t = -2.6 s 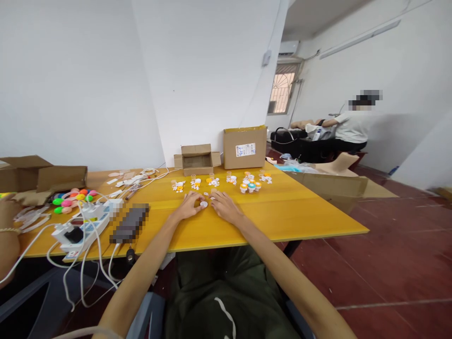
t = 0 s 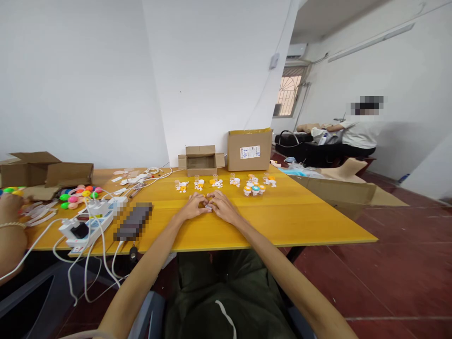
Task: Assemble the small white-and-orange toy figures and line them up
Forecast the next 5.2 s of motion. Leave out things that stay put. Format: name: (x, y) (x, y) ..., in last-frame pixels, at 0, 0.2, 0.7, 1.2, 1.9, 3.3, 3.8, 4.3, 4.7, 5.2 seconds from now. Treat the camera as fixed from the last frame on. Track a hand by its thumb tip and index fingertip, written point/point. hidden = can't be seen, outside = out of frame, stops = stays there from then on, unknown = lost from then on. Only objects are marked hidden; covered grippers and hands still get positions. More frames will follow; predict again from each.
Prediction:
left hand: (211, 210)/(208, 208) (211, 210)/(208, 209) (212, 210)/(208, 209) (212, 210)/(208, 209) (212, 210)/(208, 209) (210, 210)/(210, 207) (204, 200)/(206, 199) (195, 198)/(198, 192) (201, 201)/(204, 199) (201, 202)/(204, 198)
right hand: (208, 205)/(206, 208) (208, 205)/(206, 209) (208, 204)/(206, 208) (208, 205)/(206, 209) (208, 205)/(206, 209) (217, 198)/(212, 198) (216, 201)/(213, 202) (216, 199)/(211, 193) stops

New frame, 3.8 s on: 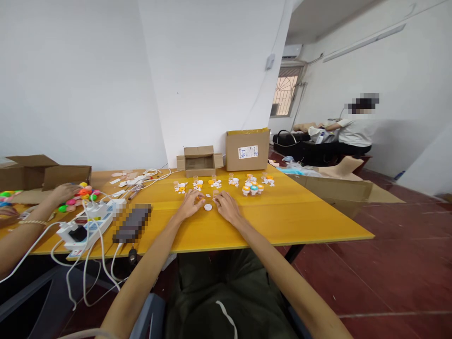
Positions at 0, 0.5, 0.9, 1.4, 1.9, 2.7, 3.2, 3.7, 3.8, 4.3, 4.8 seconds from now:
left hand: (203, 200)/(205, 200) (194, 199)/(197, 192) (200, 202)/(203, 199) (200, 202)/(203, 199) (201, 203)/(204, 199) (205, 194)/(207, 198) (208, 198)/(209, 201) (208, 197)/(209, 203) (208, 197)/(209, 203) (208, 197)/(208, 205) (208, 198)/(204, 208)
right hand: (215, 201)/(212, 203) (215, 200)/(210, 194) (214, 201)/(208, 194) (215, 200)/(208, 194) (215, 201)/(208, 198) (215, 201)/(205, 197) stops

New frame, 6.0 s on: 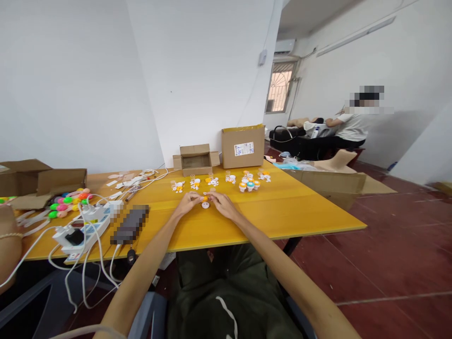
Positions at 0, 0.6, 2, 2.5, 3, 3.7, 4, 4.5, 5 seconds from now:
left hand: (206, 198)/(205, 204) (207, 201)/(206, 203) (209, 206)/(207, 202) (204, 204)/(204, 200) (198, 200)/(199, 195) (195, 205)/(197, 195) (188, 203)/(191, 200) (192, 196)/(193, 196) (201, 196)/(200, 195)
right hand: (209, 197)/(201, 195) (210, 198)/(201, 195) (208, 199)/(202, 200) (214, 197)/(206, 196) (214, 200)/(209, 199) (211, 201)/(209, 203) (214, 201)/(207, 202) (212, 201)/(203, 197) (209, 199)/(206, 199)

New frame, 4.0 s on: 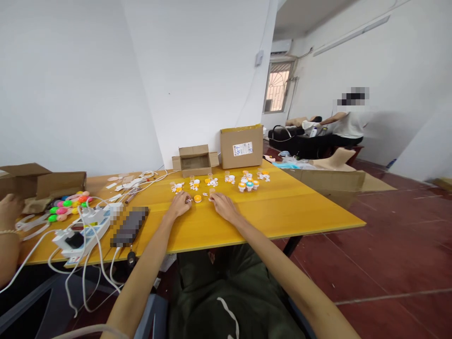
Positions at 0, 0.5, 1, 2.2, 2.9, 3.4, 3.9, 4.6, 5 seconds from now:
small white toy figure body: (189, 200) (192, 193) (196, 194) (204, 199) stops
left hand: (188, 204)/(191, 201) (192, 197)/(193, 197) (201, 197)/(200, 196) (207, 202)/(206, 199) (209, 205)/(207, 199) (208, 203)/(210, 200) stops

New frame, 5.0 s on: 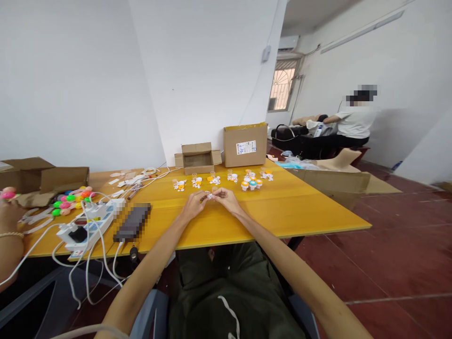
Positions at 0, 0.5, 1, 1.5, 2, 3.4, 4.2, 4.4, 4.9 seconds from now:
small white toy figure body: (210, 196) (209, 195) (208, 195) (208, 195) (208, 195) (203, 190) (205, 190) (207, 191) (208, 192)
left hand: (209, 199)/(213, 196) (212, 196)/(212, 196) (212, 196)/(209, 197) (212, 195)/(209, 196) (213, 195)/(208, 197) (207, 192)/(202, 189) (208, 192)/(208, 188) (209, 193)/(210, 189) (210, 194)/(211, 191)

